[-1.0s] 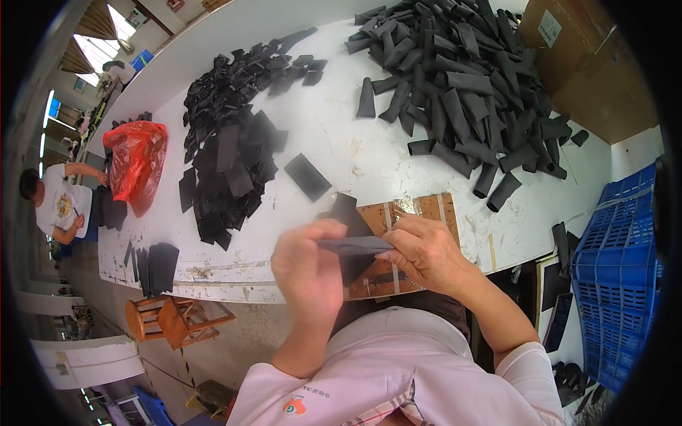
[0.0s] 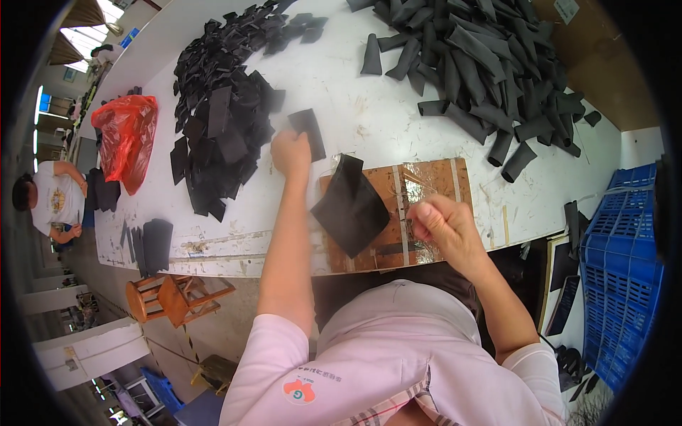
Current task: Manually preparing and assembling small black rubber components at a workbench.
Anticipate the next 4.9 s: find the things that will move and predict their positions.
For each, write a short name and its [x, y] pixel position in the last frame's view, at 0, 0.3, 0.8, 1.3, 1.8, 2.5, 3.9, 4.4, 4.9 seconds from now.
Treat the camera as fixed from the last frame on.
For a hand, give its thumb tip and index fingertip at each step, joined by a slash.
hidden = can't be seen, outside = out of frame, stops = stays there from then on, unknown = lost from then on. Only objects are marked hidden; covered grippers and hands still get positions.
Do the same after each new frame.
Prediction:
black rubber sleeve: [308, 134] [343, 226] [354, 229] [341, 234] [352, 229] [375, 263] [395, 205] [406, 202] [378, 207]
thin brown stick: hidden hidden [411, 197] [407, 195] [408, 202] [400, 207] hidden hidden hidden
left hand: [304, 133]/[289, 137] [343, 201]/[338, 195] [318, 259]/[325, 245] [338, 252]/[337, 249] [344, 261]/[337, 246] [366, 269]/[367, 240] [376, 207]/[377, 194] [412, 215]/[406, 200] [358, 214]/[366, 198]
right hand: [424, 202]/[415, 217] [371, 254]/[362, 247] [362, 227]/[357, 238] [355, 258]/[369, 242] [365, 249]/[366, 248] [387, 249]/[390, 254] [402, 194]/[413, 192] [395, 222]/[409, 217] [393, 220]/[412, 211]

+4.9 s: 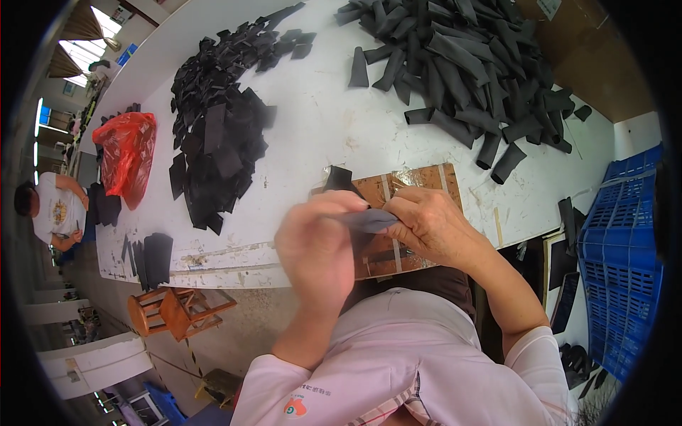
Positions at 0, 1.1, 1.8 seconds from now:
flat black rubber piece: hidden [330, 229] [359, 269]
left hand: [337, 228]/[344, 212] [323, 176]/[320, 175] [334, 279]/[336, 271]
right hand: [379, 231]/[398, 222] [381, 247]/[386, 256] [369, 284]/[376, 238]

